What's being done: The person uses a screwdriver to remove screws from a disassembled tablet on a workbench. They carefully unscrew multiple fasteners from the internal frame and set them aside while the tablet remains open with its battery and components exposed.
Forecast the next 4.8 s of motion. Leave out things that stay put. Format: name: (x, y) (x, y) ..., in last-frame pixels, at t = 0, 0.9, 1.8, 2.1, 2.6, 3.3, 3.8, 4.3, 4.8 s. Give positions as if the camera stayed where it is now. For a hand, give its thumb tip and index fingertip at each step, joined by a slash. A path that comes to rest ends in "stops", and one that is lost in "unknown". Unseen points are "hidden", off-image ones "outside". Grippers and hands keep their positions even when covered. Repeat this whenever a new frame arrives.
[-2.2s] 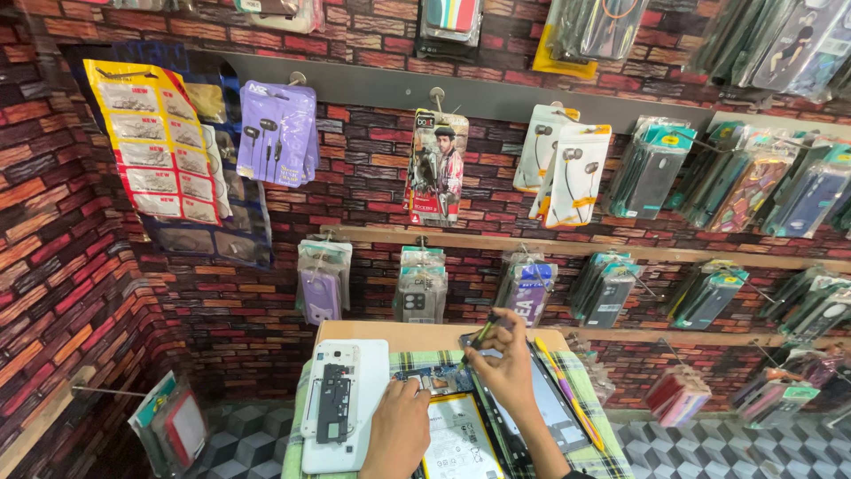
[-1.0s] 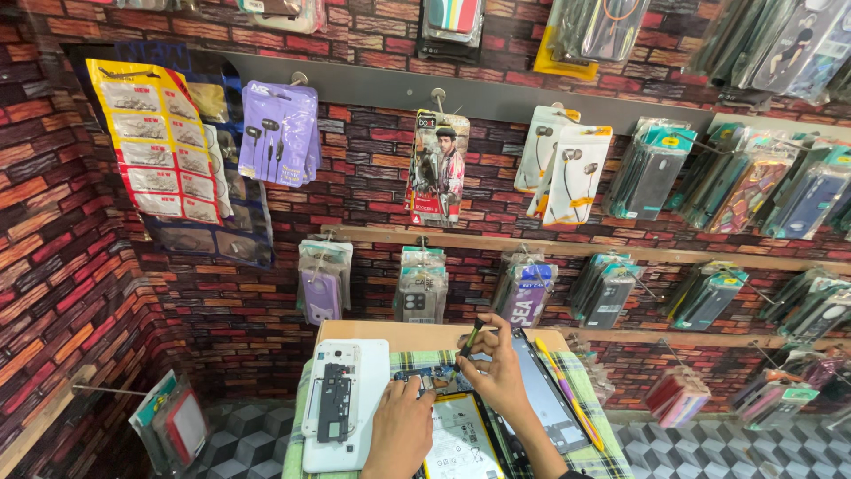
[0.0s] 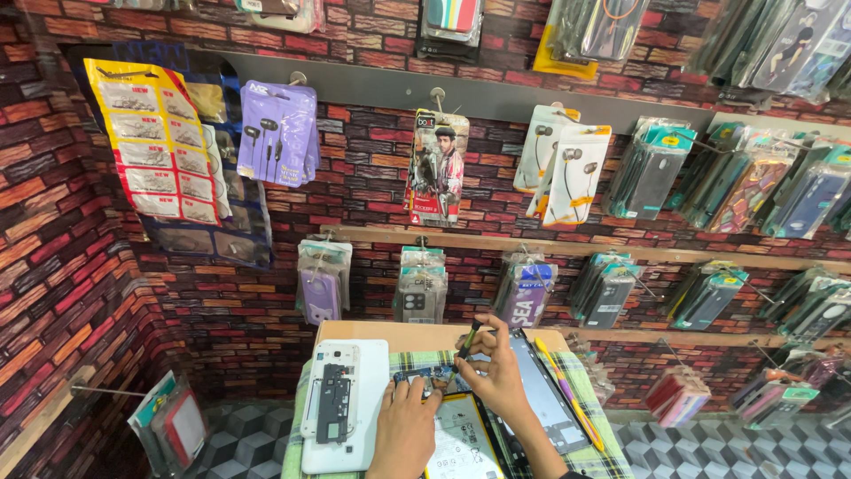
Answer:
small black and green screwdriver: (467, 343) (461, 357) (451, 354) (454, 351) (522, 327) (506, 329) (505, 328) (463, 343) (463, 343)
left hand: (430, 421)/(436, 393) (425, 420)/(423, 408) (412, 425)/(430, 380) (423, 419)/(430, 384) (412, 421)/(414, 391) (446, 440)/(417, 397) (449, 443)/(415, 406) (441, 445)/(415, 378) (443, 442)/(425, 396)
right hand: (457, 362)/(477, 318) (441, 370)/(468, 335) (446, 371)/(456, 339) (452, 368)/(464, 332) (510, 334)/(542, 308) (494, 339)/(519, 311) (492, 337)/(522, 309) (450, 358)/(477, 322) (451, 353)/(478, 320)

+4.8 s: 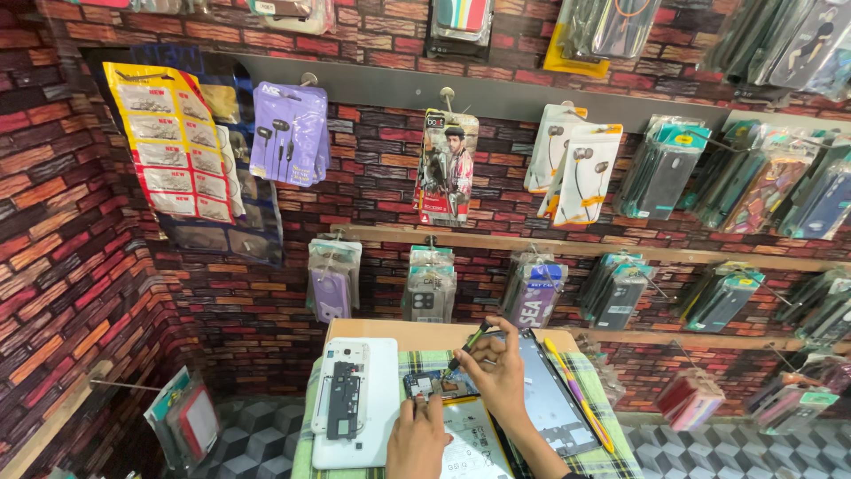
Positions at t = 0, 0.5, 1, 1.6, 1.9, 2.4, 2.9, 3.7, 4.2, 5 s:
small black and green screwdriver: (471, 343) (474, 342) (465, 343) (462, 347) (463, 346) (464, 345) (456, 345) (462, 340) (455, 350) (451, 348)
right hand: (459, 353)/(486, 321) (467, 345)/(496, 316) (464, 352)/(482, 321) (460, 360)/(478, 326) (462, 359)/(480, 325) (462, 358)/(481, 324) (447, 355)/(467, 327) (456, 351)/(476, 322) (441, 355)/(468, 330) (444, 359)/(465, 329)

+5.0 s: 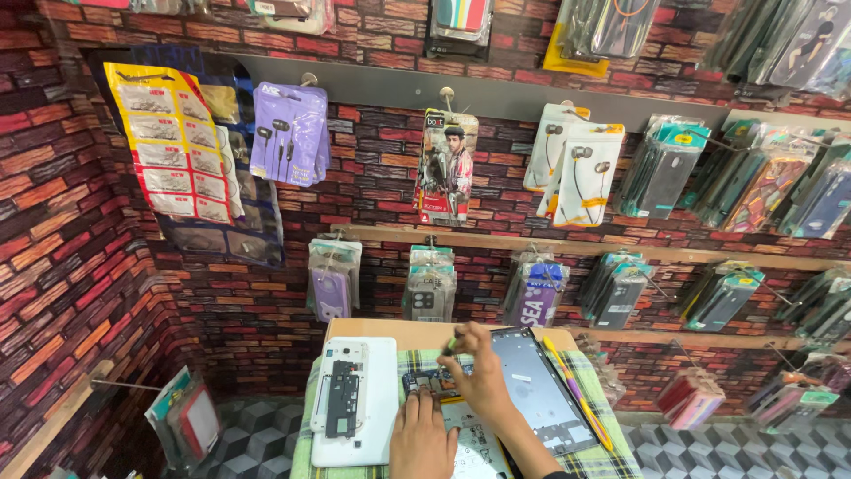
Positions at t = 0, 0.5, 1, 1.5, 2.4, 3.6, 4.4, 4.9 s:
small black and green screwdriver: (449, 347) (455, 347) (453, 344) (455, 342) (518, 333) (480, 332) (473, 333) (469, 335)
right hand: (443, 358)/(464, 328) (445, 358)/(467, 331) (447, 360)/(467, 328) (447, 360)/(466, 326) (503, 348)/(532, 306) (469, 347)/(497, 305) (463, 351)/(489, 308) (462, 353)/(483, 310)

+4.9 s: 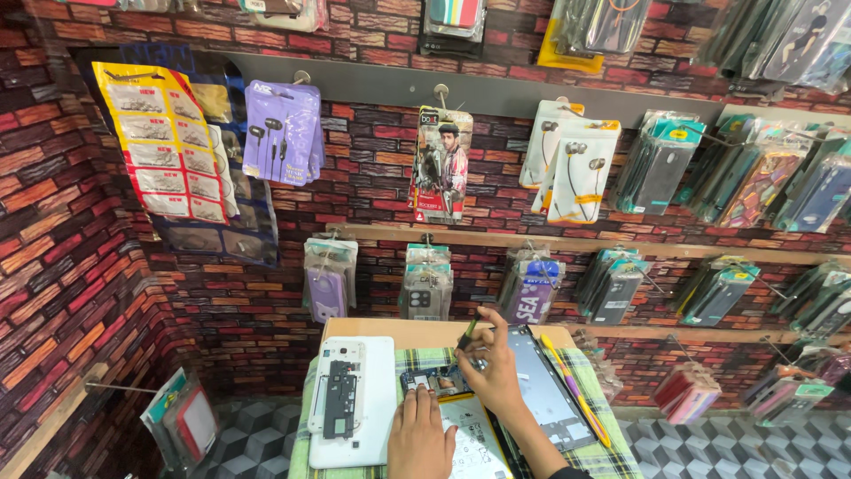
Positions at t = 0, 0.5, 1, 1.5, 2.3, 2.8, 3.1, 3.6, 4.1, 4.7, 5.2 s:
small black and green screwdriver: (467, 335) (461, 339) (458, 341) (461, 338) (461, 339) (449, 347) (453, 347) (461, 336) (525, 325) (517, 327) (516, 324)
right hand: (459, 353)/(481, 310) (456, 353)/(472, 320) (450, 349)/(469, 322) (453, 347)/(474, 320) (453, 351)/(474, 317) (442, 359)/(458, 327) (442, 360)/(465, 324) (454, 356)/(473, 314) (513, 336)/(548, 301) (505, 344)/(533, 304) (502, 340)/(534, 302)

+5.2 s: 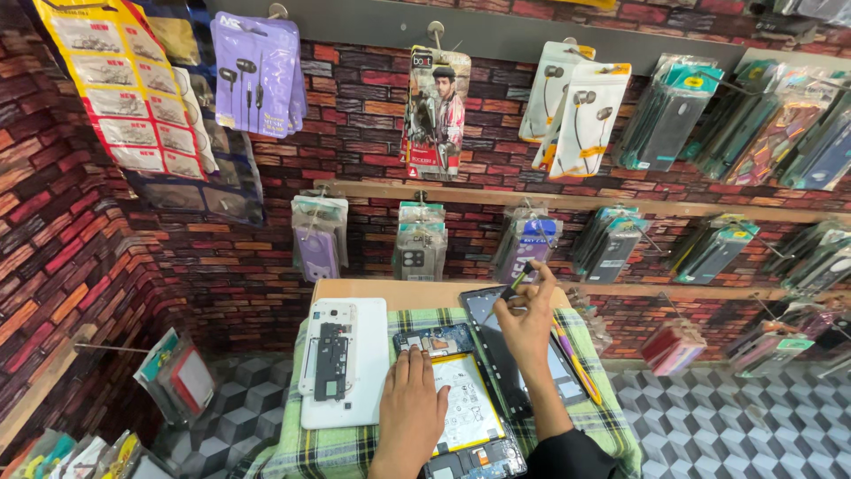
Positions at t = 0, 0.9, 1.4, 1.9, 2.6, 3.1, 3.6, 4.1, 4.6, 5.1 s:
small black and green screwdriver: (513, 286) (493, 288) (493, 286) (494, 287) (495, 294) stops
right hand: (499, 302)/(533, 263) (481, 303)/(511, 265) (479, 304)/(508, 265) (481, 302)/(511, 263) (488, 306)/(518, 268) stops

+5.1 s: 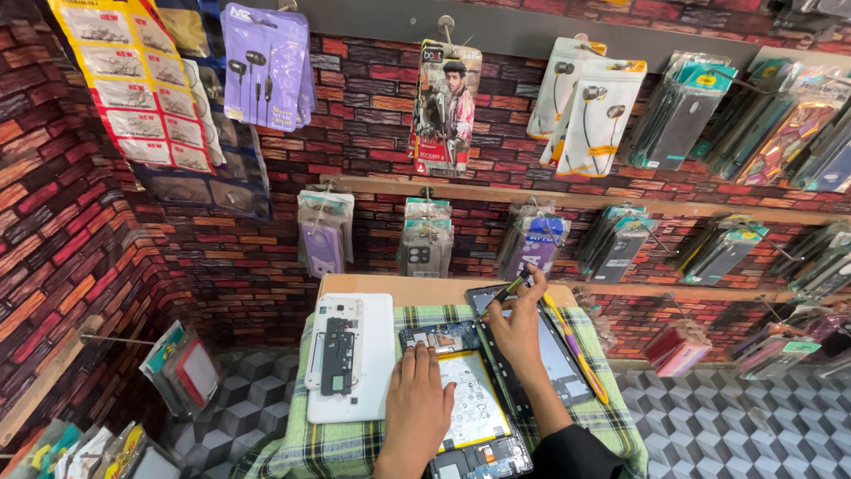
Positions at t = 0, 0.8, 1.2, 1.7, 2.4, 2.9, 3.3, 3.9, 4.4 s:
left hand: (454, 386)/(428, 352) (453, 386)/(428, 351) (454, 386)/(427, 349) (455, 384)/(430, 349) (480, 360)/(463, 328) stops

